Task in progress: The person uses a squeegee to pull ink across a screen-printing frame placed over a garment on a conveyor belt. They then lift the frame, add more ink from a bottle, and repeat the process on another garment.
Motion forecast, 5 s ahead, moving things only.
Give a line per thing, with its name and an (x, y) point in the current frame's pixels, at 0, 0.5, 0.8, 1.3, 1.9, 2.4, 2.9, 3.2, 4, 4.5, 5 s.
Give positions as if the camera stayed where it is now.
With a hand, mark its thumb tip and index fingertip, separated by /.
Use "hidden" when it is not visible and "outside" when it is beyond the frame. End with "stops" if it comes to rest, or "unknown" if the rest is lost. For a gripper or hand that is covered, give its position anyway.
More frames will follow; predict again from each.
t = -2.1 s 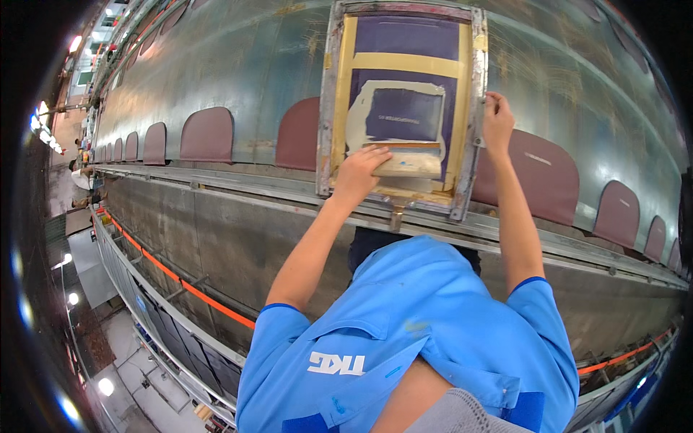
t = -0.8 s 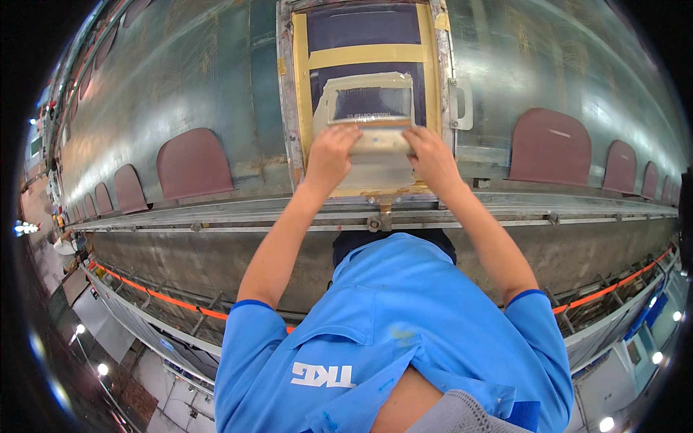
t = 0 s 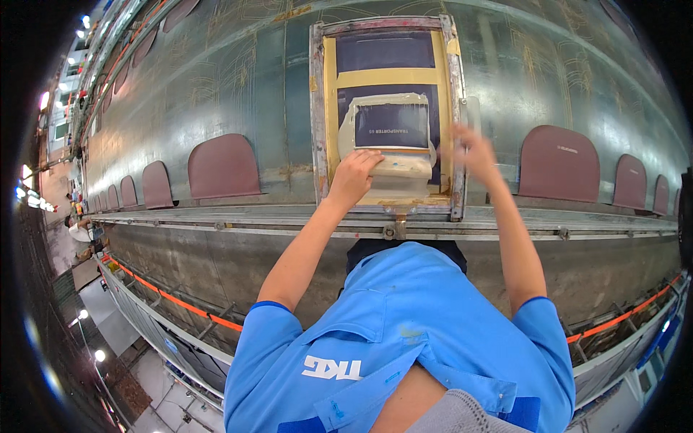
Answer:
metal screen-printing frame with purple mesh: (388, 113) (362, 111) (243, 135) (218, 142) (205, 145) (205, 145) (205, 145) (227, 138) (156, 166) (162, 158) (162, 156)
wooden-handled squeegee: (395, 163) (371, 173) (256, 178) (233, 193) (227, 137) (228, 140) (232, 173) (229, 139) (171, 197) (171, 200) (165, 156)
left hand: (367, 174)/(380, 159) (349, 192)/(357, 170) (245, 195)/(245, 177) (222, 207)/(224, 192) (212, 146)/(219, 135) (212, 147)/(217, 136) (215, 178)/(223, 168) (214, 151)/(220, 140) (167, 206)/(166, 194) (165, 208)/(165, 198) (157, 162)/(160, 154)
right hand: (444, 147)/(448, 128) (452, 76)/(452, 73) (299, 98)/(302, 95) (275, 110)/(278, 107) (238, 145)/(240, 131) (244, 146)/(240, 133) (243, 181)/(251, 168) (280, 112)/(287, 105) (182, 141)/(186, 137) (189, 136)/(193, 132) (171, 161)/(170, 150)

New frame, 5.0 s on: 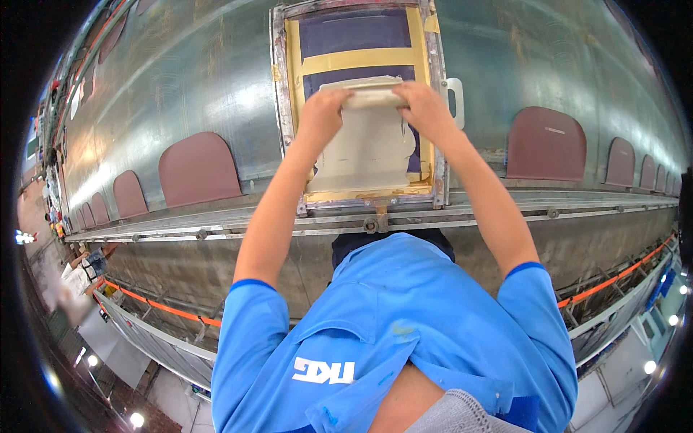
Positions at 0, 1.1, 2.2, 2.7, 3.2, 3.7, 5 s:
metal screen-printing frame with purple mesh: (361, 97) (360, 99) (194, 134) (189, 136) (189, 136) (189, 136) (172, 133)
wooden-handled squeegee: (372, 99) (371, 158) (208, 192) (197, 145) (200, 172) (203, 179) (183, 191)
left hand: (335, 106)/(352, 91) (340, 173)/(356, 151) (197, 210)/(197, 193) (180, 156)/(186, 142) (185, 180)/(190, 167) (189, 184)/(194, 171) (169, 216)/(168, 196)
right hand: (398, 110)/(394, 89) (446, 80)/(450, 73) (248, 98)/(252, 93) (207, 130)/(214, 113) (220, 177)/(211, 162) (222, 188)/(214, 170) (204, 102)/(207, 97)

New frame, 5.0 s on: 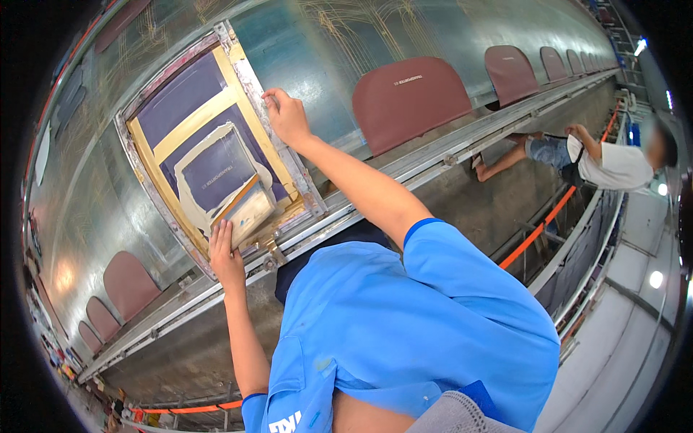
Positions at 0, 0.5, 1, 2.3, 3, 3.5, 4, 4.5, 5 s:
metal screen-printing frame with purple mesh: (217, 152) (216, 164) (212, 160) (202, 172) (171, 194) (185, 192) (160, 203) stops
wooden-handled squeegee: (244, 211) (233, 204) (232, 191) (243, 213) (221, 238) (233, 266) (194, 178) (194, 181) (220, 236)
left hand: (230, 249)/(229, 221) (218, 231)/(219, 208) (209, 213)/(216, 192) (230, 239)/(226, 214) (213, 270)/(207, 245) (217, 288)/(218, 264) (170, 205)/(175, 179) (172, 212)/(176, 189) (201, 261)/(203, 239)
right hand: (269, 100)/(267, 99) (265, 105)/(271, 96) (263, 187)/(249, 173) (268, 82)/(270, 75) (246, 110)/(246, 107) (260, 107)/(261, 103) (220, 174)/(207, 156) (233, 176)/(211, 160) (252, 212)/(247, 182)

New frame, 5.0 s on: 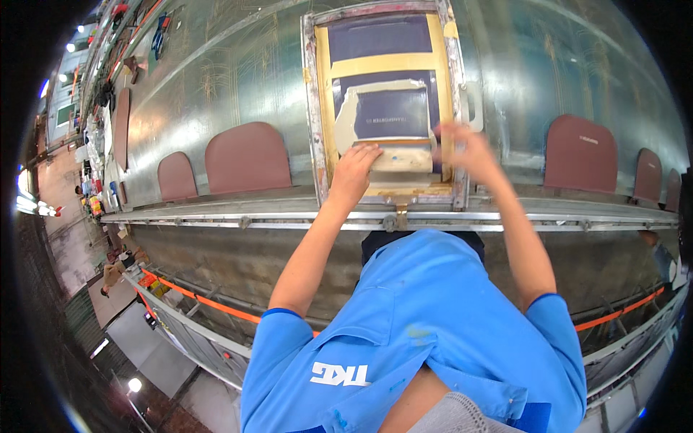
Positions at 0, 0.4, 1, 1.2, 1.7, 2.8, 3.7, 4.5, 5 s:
metal screen-printing frame with purple mesh: (384, 101) (379, 109) (243, 128) (247, 126) (244, 129) (252, 125) (214, 133) (196, 148) (190, 151)
wooden-handled squeegee: (395, 157) (396, 163) (265, 175) (263, 177) (254, 142) (261, 160) (213, 181) (190, 196) (181, 153)
left hand: (364, 167)/(379, 151) (368, 181)/(383, 160) (247, 195)/(252, 175) (244, 197)/(248, 180) (234, 155)/(240, 141) (242, 167)/(249, 155) (208, 194)/(207, 182) (185, 201)/(185, 191) (175, 161)/(178, 151)
right hand: (438, 154)/(441, 131) (474, 68)/(475, 65) (306, 90)/(309, 87) (311, 93)/(313, 90) (292, 99)/(307, 84) (283, 169)/(276, 152) (243, 98)/(250, 90) (214, 125)/(220, 120) (189, 157)/(186, 147)

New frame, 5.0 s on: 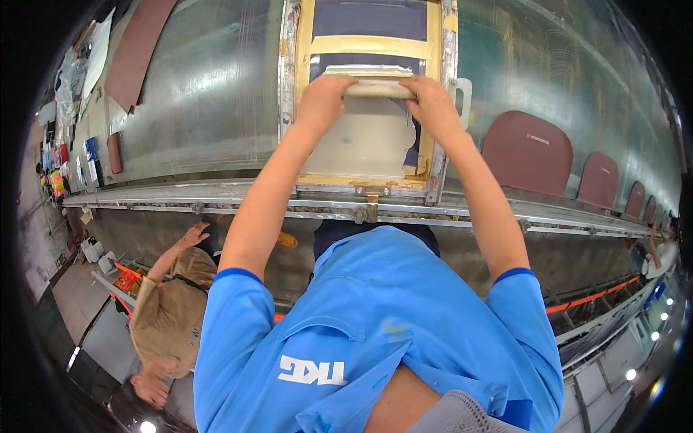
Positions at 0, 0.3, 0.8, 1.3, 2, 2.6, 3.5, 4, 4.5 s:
metal screen-printing frame with purple mesh: (367, 87) (367, 87) (367, 87) (367, 87) (367, 87) (366, 85) (371, 79) (392, 65) (352, 48)
wooden-handled squeegee: (376, 89) (370, 145) (377, 97) (364, 173) (326, 130) (295, 117) (349, 164) (278, 114) (216, 113)
left hand: (337, 97)/(356, 81) (331, 147)/(353, 132) (335, 100)/(354, 86) (332, 181)/(349, 165) (313, 156)/(309, 139) (304, 140)/(292, 136) (323, 184)/(327, 163) (254, 115)/(266, 106) (204, 123)/(210, 109)
right hand: (405, 104)/(402, 84) (404, 161)/(398, 139) (410, 111)/(405, 94) (403, 193)/(395, 172) (428, 120)/(434, 98) (452, 73)/(457, 62) (469, 70)/(466, 61) (502, 96)/(498, 82) (469, 88)/(464, 79)

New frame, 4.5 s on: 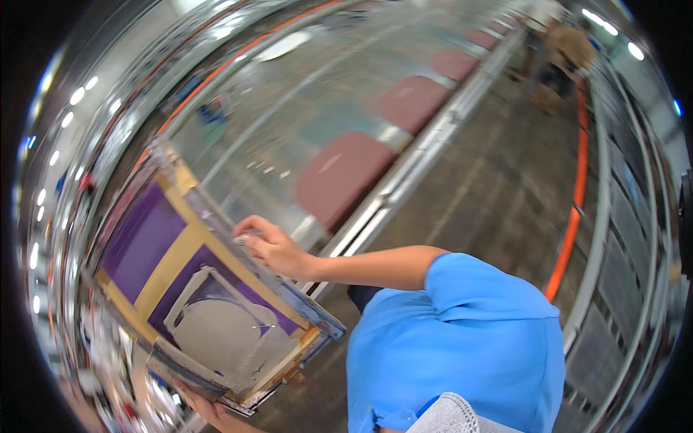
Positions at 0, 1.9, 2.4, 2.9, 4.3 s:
metal screen-printing frame with purple mesh: (206, 281) (210, 427) outside outside outside
wooden-handled squeegee: (182, 373) outside outside outside outside
left hand: (174, 381)/(181, 373) outside outside outside unknown

